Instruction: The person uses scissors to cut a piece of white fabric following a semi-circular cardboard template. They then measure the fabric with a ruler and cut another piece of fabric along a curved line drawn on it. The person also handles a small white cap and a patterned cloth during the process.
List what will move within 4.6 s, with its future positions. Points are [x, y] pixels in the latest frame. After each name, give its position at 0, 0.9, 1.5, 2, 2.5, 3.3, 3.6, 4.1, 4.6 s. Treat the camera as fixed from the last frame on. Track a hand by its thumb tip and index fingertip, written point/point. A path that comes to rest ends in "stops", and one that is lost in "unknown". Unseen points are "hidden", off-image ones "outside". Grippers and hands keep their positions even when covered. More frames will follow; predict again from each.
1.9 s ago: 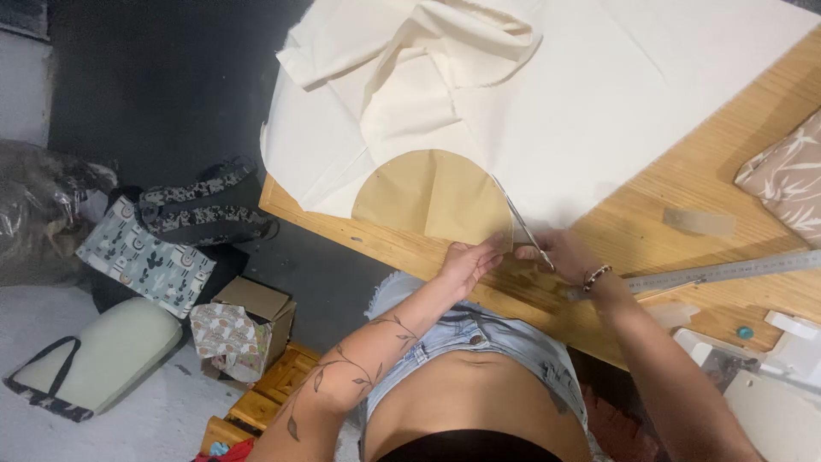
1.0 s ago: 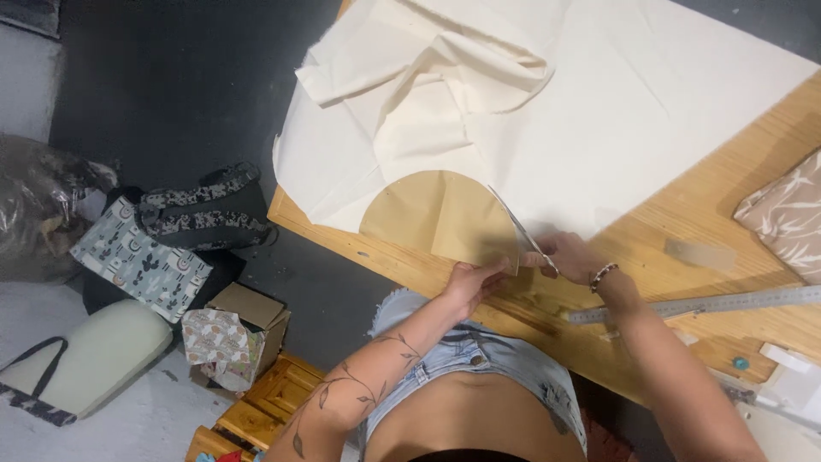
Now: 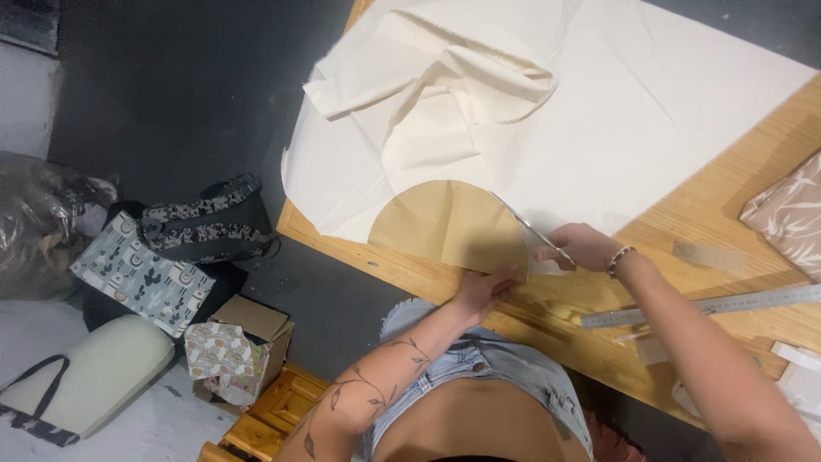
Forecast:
metal scissors: [536, 235] [523, 218] [528, 212] [523, 207] [510, 198] [502, 188] [503, 185] [490, 180] [479, 176]
right hand: [528, 259]/[558, 264] [522, 248]/[547, 253] [530, 233]/[554, 239] [528, 234]/[556, 229] [518, 225]/[546, 219] [520, 208]/[535, 186] [522, 204]/[536, 179] [515, 198]/[522, 171] [497, 197]/[511, 165]

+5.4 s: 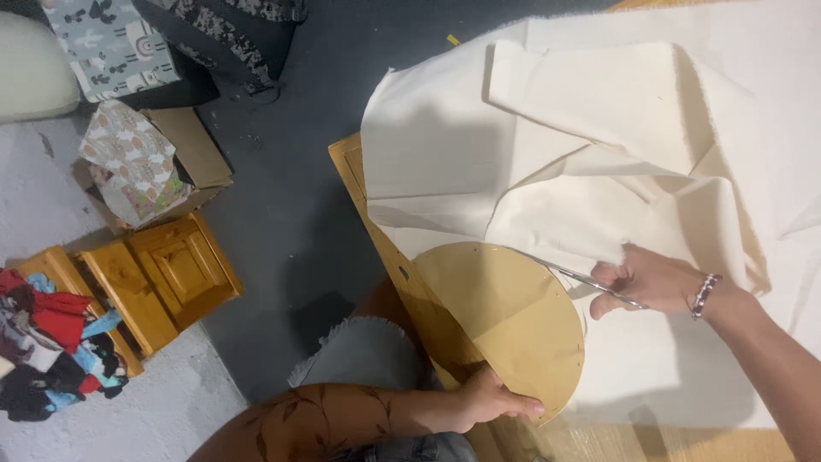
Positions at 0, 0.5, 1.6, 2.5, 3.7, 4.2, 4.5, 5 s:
metal scissors: [579, 277] [562, 267] [552, 262] [546, 260] [531, 259] [523, 258] [505, 258] [511, 259]
semicircular cardboard template: [507, 317] [512, 319] [493, 315] [488, 316] [480, 311] [474, 317] [469, 318] [464, 321]
left hand: [542, 410]/[541, 387] [542, 414]/[547, 378] [457, 262]/[455, 251] [445, 257]/[443, 251] [443, 255]/[439, 245] [441, 257]/[443, 245] [438, 260]/[438, 245] [434, 265]/[436, 241]
right hand: [589, 318]/[635, 290] [584, 310]/[620, 275] [574, 304]/[546, 285] [567, 303]/[590, 261] [556, 300]/[579, 259] [549, 300]/[564, 246] [536, 299]/[557, 250] [534, 301]/[561, 245]

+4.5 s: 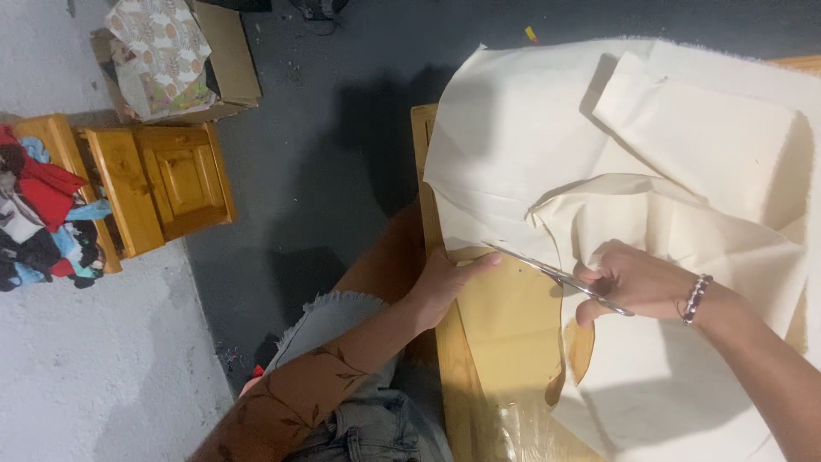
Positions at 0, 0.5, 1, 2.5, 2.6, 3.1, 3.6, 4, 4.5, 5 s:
metal scissors: [561, 276] [563, 278] [542, 275] [510, 260] [511, 260] [511, 263] [517, 258] [633, 304] [637, 443] outside
semicircular cardboard template: [511, 326] [505, 327] [492, 325] [477, 325] [476, 326] [474, 327] [480, 331] [498, 364] [576, 428] [553, 374]
left hand: [497, 260]/[494, 242] [494, 264]/[493, 238] [469, 255]/[480, 255] [450, 256]/[453, 254] [449, 254]/[453, 250] [448, 256]/[448, 253] [452, 261]/[450, 261] [493, 325]/[494, 315] [557, 373]/[560, 364] [499, 323]/[497, 298]
right hand: [580, 326]/[622, 286] [574, 327]/[624, 281] [560, 324]/[598, 303] [514, 306]/[556, 283] [522, 309]/[562, 284] [524, 310]/[563, 287] [518, 300]/[557, 282] [581, 317]/[604, 346] [603, 440]/[601, 450] outside

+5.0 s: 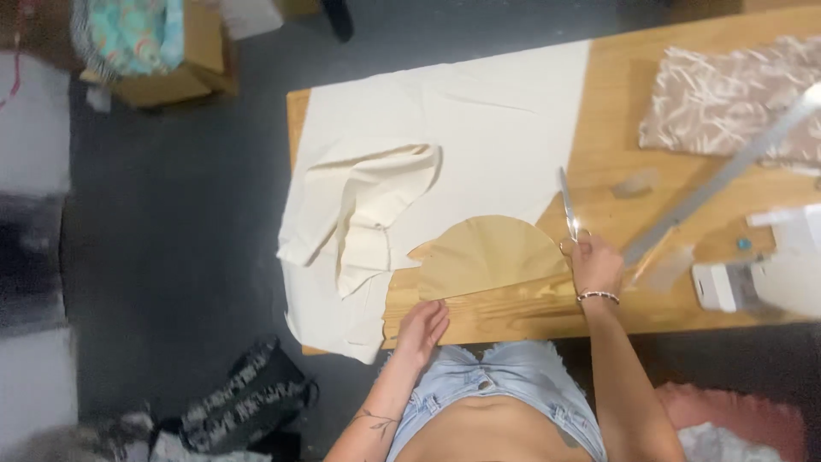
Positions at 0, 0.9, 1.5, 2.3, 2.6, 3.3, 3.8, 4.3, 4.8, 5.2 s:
semicircular cardboard template: [490, 257] [497, 261] [492, 260] [480, 273] [473, 273] [472, 273] [472, 273] [472, 273] [479, 277] [479, 278]
long metal ruler: [738, 167] [738, 167] [738, 167] [671, 202] [568, 175] [519, 164] [517, 165] [521, 158] [683, 183] [682, 194]
left hand: [439, 303]/[433, 299] [427, 297]/[425, 292] [429, 291]/[424, 286] [437, 255]/[431, 235] [455, 268]/[460, 251] [469, 294]/[472, 252] [470, 292]/[473, 251] [470, 290]/[473, 251] [476, 280]/[475, 245] [488, 267]/[490, 233]
right hand: [576, 245]/[579, 246] [427, 310]/[432, 307] [536, 266]/[543, 263] [592, 250]/[602, 253] [505, 265]/[520, 260] [476, 272]/[489, 269] [474, 271]/[487, 267] [484, 266]/[494, 265] [603, 270]/[611, 262] [604, 287]/[610, 283]

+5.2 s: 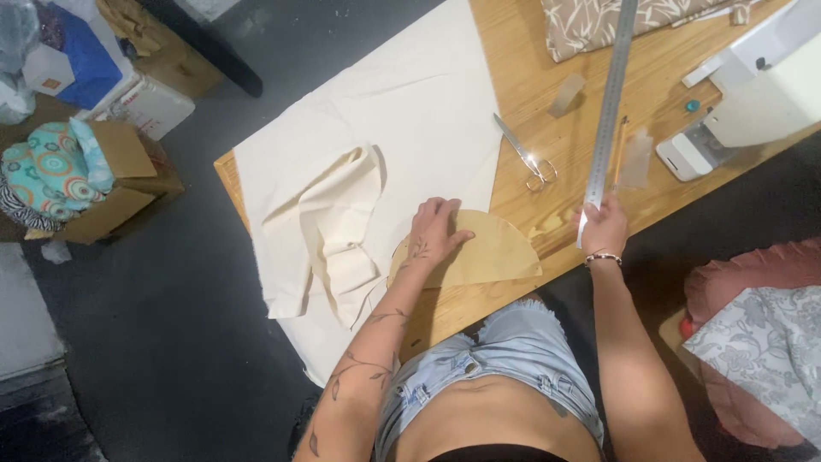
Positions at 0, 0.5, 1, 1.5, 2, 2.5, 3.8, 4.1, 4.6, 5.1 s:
long metal ruler: [614, 87] [607, 107] stops
left hand: [470, 237]/[458, 204] [503, 258]/[500, 236] [509, 279]/[502, 245] [509, 279]/[503, 243] [514, 273]/[503, 244] [441, 243]/[446, 240] [395, 238]/[394, 237] [403, 245]/[403, 247] [416, 239]/[416, 240] [418, 240]/[416, 237]
right hand: [586, 205]/[590, 199] [534, 267]/[545, 252] [547, 271]/[554, 270] [512, 224]/[507, 216] [524, 229]/[521, 207] [463, 223]/[458, 205] [406, 251]/[419, 238] [401, 253]/[422, 247] [407, 264]/[414, 258] [421, 311]/[421, 306]

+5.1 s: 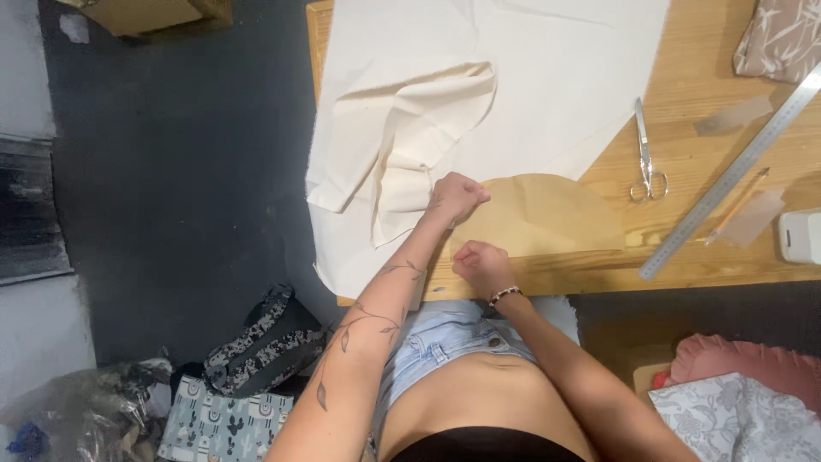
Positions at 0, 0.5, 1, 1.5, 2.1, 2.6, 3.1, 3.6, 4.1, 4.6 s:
semicircular cardboard template: [536, 218] [542, 221] [541, 223] [549, 211] [549, 211] [549, 211] [549, 211] [549, 211] [549, 211] [573, 222]
bunch of sewing pins: hidden hidden hidden [530, 223] [634, 203] [711, 164] [786, 104] hidden hidden hidden
left hand: [488, 195]/[485, 191] [497, 210]/[493, 211] [498, 214]/[491, 210] [531, 225]/[530, 218] [632, 211]/[628, 206] [726, 169]/[714, 159] [774, 103]/[773, 112] [767, 101]/[750, 112] [734, 119]/[743, 113] [562, 198]/[558, 195]
right hand: [456, 263]/[456, 259] [449, 263]/[456, 257] [470, 273]/[476, 258] [521, 233]/[555, 214] [639, 216]/[643, 195] [700, 168]/[700, 159] [779, 122]/outside [753, 137]/[801, 108] [745, 149]/[755, 156] [617, 201]/[604, 194]

